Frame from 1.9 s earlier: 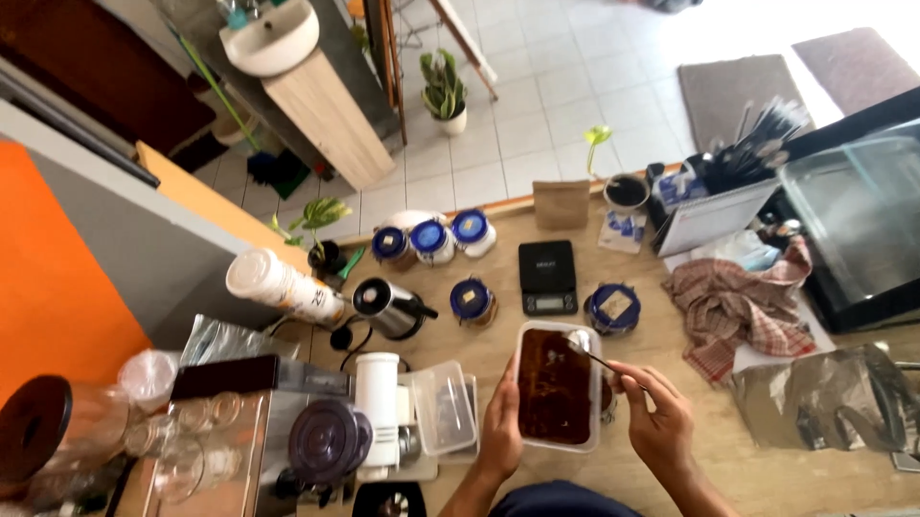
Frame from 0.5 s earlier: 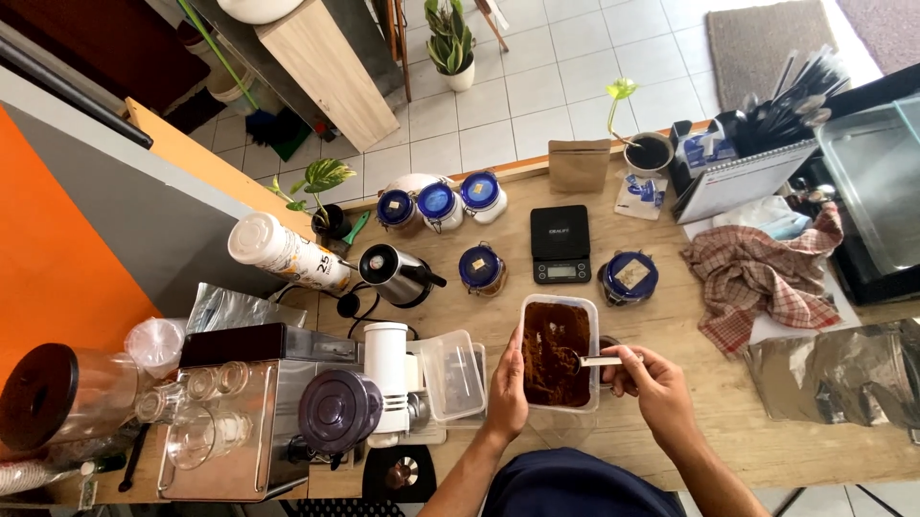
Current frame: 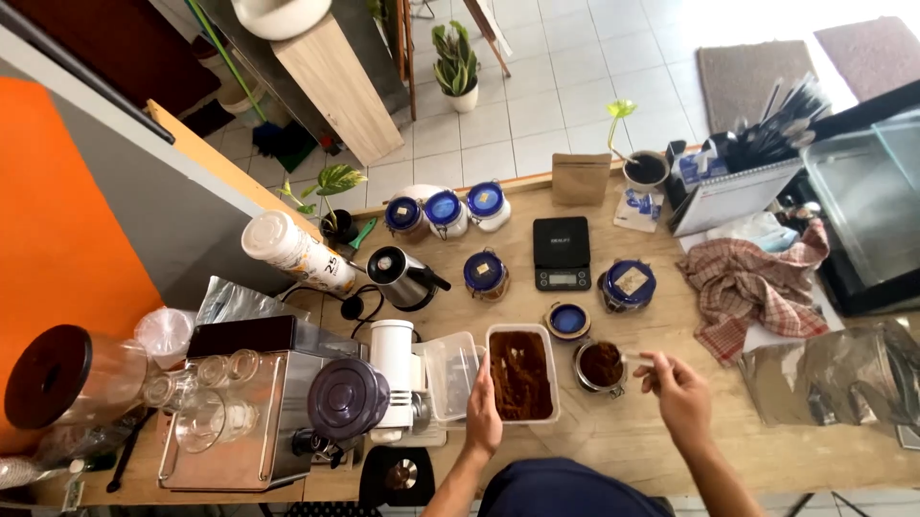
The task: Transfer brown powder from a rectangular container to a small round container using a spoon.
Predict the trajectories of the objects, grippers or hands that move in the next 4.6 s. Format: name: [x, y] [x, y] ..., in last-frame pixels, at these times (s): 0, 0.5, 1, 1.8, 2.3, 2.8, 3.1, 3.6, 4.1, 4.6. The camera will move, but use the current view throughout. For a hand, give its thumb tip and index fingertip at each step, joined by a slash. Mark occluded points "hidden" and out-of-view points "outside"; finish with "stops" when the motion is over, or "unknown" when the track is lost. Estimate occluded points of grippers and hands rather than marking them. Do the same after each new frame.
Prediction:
rectangular plastic container of brown powder: [520, 373] [526, 398] [528, 397] [571, 389] [633, 374] [672, 389] [698, 399] [732, 408] [645, 413] [574, 402]
metal spoon: [627, 359] [603, 383] [603, 383] [646, 389] [734, 365] [742, 384] [753, 395] [756, 407] [652, 410] [593, 399]
left hand: [487, 379]/[489, 354] [490, 404]/[493, 380] [490, 399]/[497, 369] [533, 403]/[533, 376] [593, 389]/[587, 360] unknown
right hand: [657, 359]/[641, 354] [607, 403]/[600, 386] [620, 413]/[597, 389] [656, 408]/[647, 393] [766, 389]/[749, 371] [778, 402]/[760, 392] [797, 418]/[775, 406] [809, 428]/[785, 415] [698, 432]/[678, 415] [634, 422]/[618, 409]

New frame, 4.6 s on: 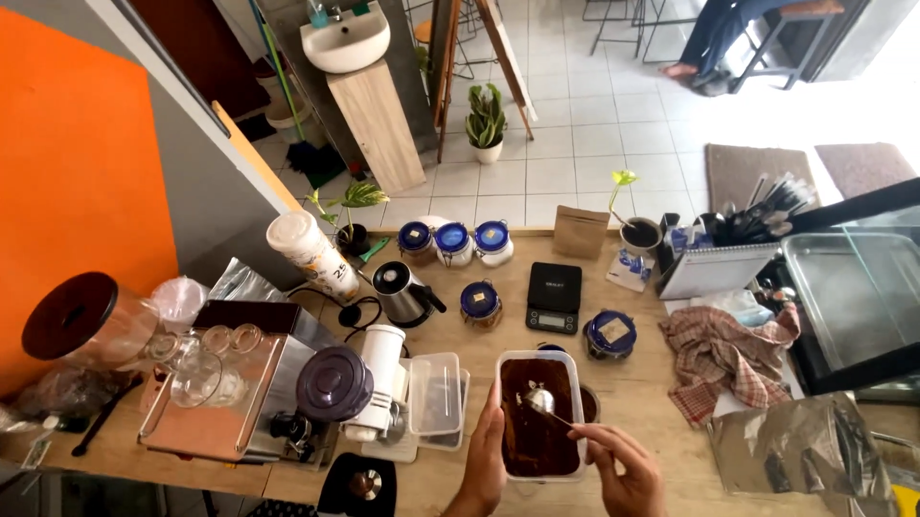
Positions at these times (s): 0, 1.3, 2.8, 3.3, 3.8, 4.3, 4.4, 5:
rectangular plastic container of brown powder: [539, 416] [544, 347] [499, 350] [502, 353] [499, 364] stops
metal spoon: [556, 416] [571, 404] [592, 389] [572, 403] [576, 409] stops
left hand: [497, 409]/[499, 380] [506, 360]/[501, 336] [473, 363]/[468, 343] [477, 361]/[472, 344] [485, 379]/[467, 365] [502, 449]/[476, 395] [503, 454]/[475, 395] [500, 466]/[477, 433]
right hand: [590, 444]/[578, 429] [598, 415]/[586, 408] [625, 393]/[610, 387] [586, 426]/[572, 413] [596, 441]/[580, 412] [596, 445]/[583, 419] stops

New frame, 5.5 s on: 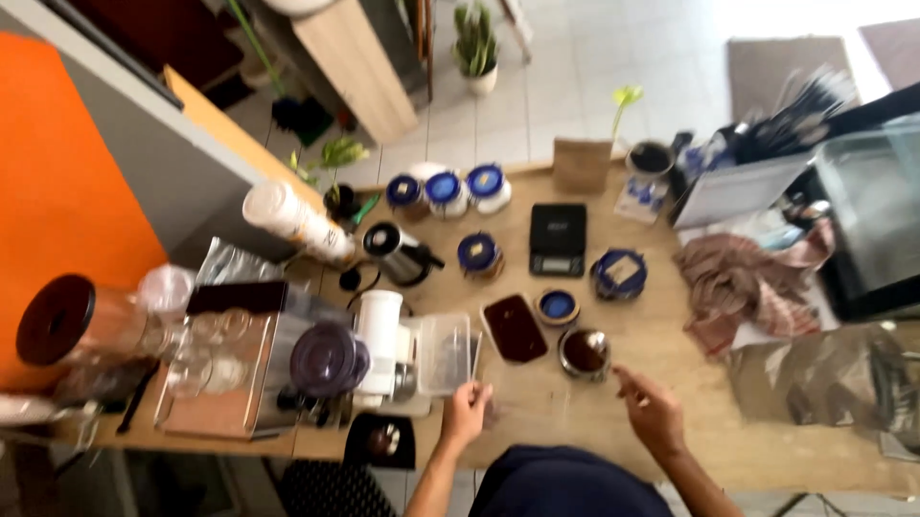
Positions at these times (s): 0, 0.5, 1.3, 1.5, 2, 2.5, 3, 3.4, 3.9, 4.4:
metal spoon: [608, 359] [578, 362] [600, 346] [602, 354] [588, 366] stops
clear rectangular plastic lid: [517, 393] [542, 350] [512, 357] [488, 372] [513, 386] [511, 395] stops
left hand: [488, 391]/[487, 394] [504, 352]/[505, 339] [477, 343]/[481, 325] [469, 347]/[490, 339] [513, 379]/[524, 384] [501, 357]/[496, 338] [497, 347]/[479, 335] [494, 346]/[486, 348] stops
right hand: [622, 386]/[618, 369] [597, 382]/[591, 365] [610, 368]/[607, 353] [612, 375]/[607, 361] [599, 380]/[595, 368] [598, 394]/[587, 377] [609, 388]/[597, 373] [590, 374]/[587, 393] [596, 382]/[589, 394] [601, 390]/[608, 391]

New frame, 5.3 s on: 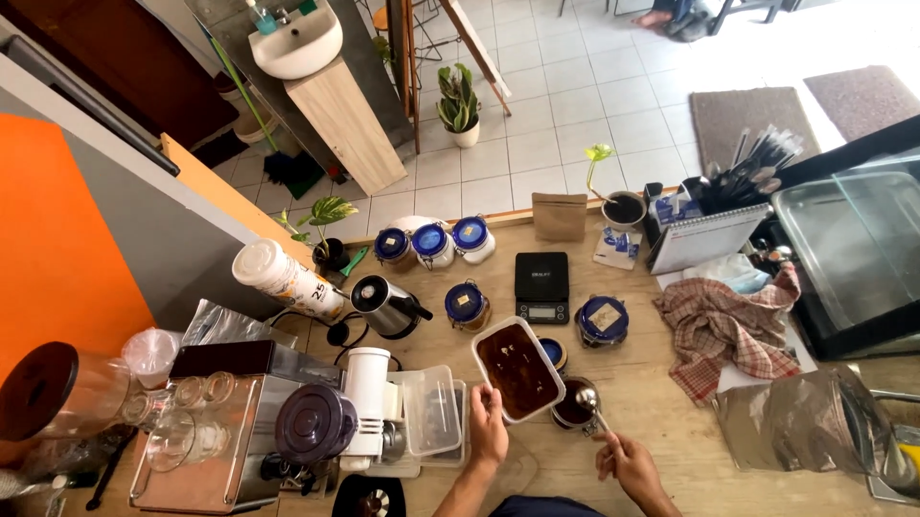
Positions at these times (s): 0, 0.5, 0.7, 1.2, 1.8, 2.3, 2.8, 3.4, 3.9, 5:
rectangular plastic container of brown powder: [517, 369] [518, 366] [531, 371] [570, 400] [564, 389] [566, 385] [564, 382] [511, 373] [509, 379] [525, 363]
metal spoon: [597, 415] [607, 403] [654, 383] [614, 373] [561, 390] [559, 414] [562, 421] [603, 389] [590, 412] [590, 417]
left hand: [494, 395]/[497, 393] [484, 386]/[481, 359] [490, 389]/[490, 356] [525, 407]/[527, 364] [519, 393]/[525, 358] [521, 386]/[527, 358] [521, 383]/[526, 356] [481, 385]/[477, 357] [477, 392]/[475, 369] [487, 377]/[485, 352]
right hand: [610, 436]/[592, 440] [631, 428]/[619, 408] [682, 405]/[668, 387] [636, 397]/[633, 380] [599, 412]/[578, 394] [600, 436]/[576, 418] [588, 426]/[570, 423] [632, 390]/[615, 385] [607, 421]/[599, 414] [608, 438]/[598, 424]

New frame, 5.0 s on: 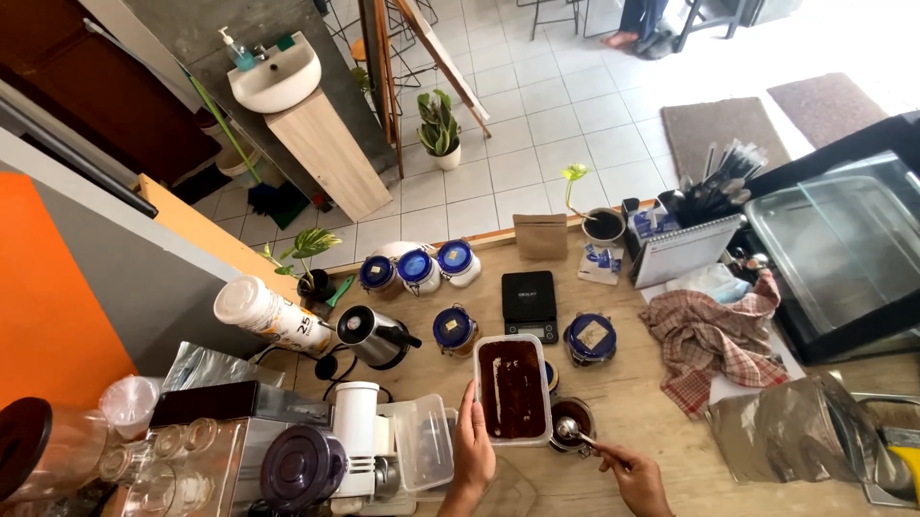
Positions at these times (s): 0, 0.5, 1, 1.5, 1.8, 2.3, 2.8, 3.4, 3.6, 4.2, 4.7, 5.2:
rectangular plastic container of brown powder: [513, 389] [514, 390] [514, 388] [520, 384] [529, 394] [548, 411] [541, 397] [539, 387] [538, 388] [500, 395] [525, 395] [524, 385]
metal spoon: [585, 439] [580, 440] [581, 437] [599, 419] [634, 395] [588, 385] [577, 399] [558, 428] [565, 417] [593, 428] [584, 445] [583, 437]
left hand: [475, 406]/[473, 380] [476, 409]/[474, 383] [475, 406]/[475, 378] [480, 404]/[481, 375] [487, 411]/[486, 381] [503, 413]/[505, 385] [497, 403]/[499, 380] [504, 406]/[500, 375] [504, 412]/[499, 379] [473, 417]/[467, 390] [491, 416]/[488, 386] [487, 411]/[484, 380]
right hand: [604, 460]/[593, 446] [602, 460]/[588, 447] [600, 458]/[592, 448] [616, 435]/[611, 424] [668, 409]/[658, 399] [603, 414]/[599, 402] [602, 414]/[596, 405] [586, 423]/[575, 423] [599, 414]/[583, 410] [613, 442]/[604, 433] [594, 456]/[586, 451] [593, 462]/[589, 441]

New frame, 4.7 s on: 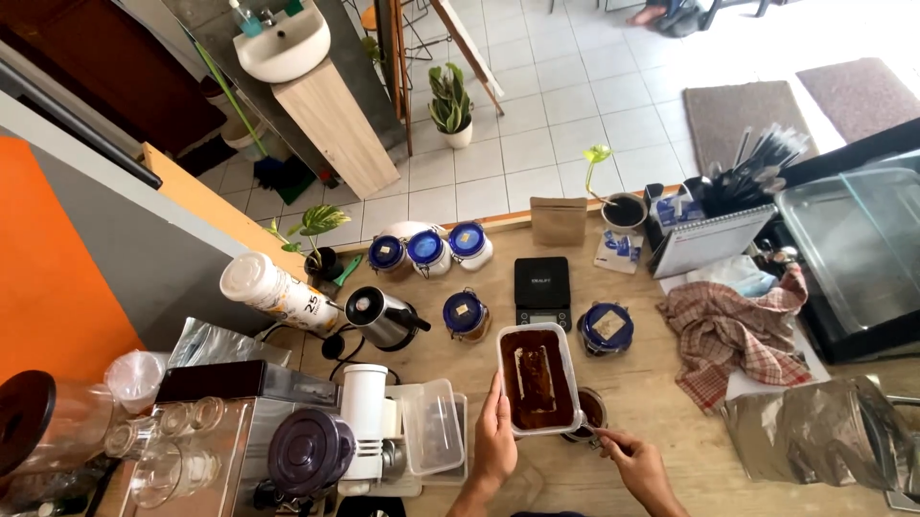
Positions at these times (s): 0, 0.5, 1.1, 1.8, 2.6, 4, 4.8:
rectangular plastic container of brown powder: [538, 379] [538, 370] [562, 376] [579, 392] [569, 386] [538, 374] [505, 375]
metal spoon: [594, 429] [593, 422] [659, 366] [589, 362] [563, 388] [601, 400] [588, 427]
left hand: [503, 400]/[500, 370] [500, 395]/[497, 363] [531, 413]/[514, 371] [570, 438]/[539, 389] [553, 425]/[526, 384] [516, 398]/[496, 364] [487, 402]/[469, 374]
right hand: [604, 441]/[595, 436] [603, 447]/[599, 426] [684, 396]/[682, 378] [601, 390]/[599, 367] [594, 412]/[577, 398] [638, 390]/[618, 390] [617, 453]/[595, 432]

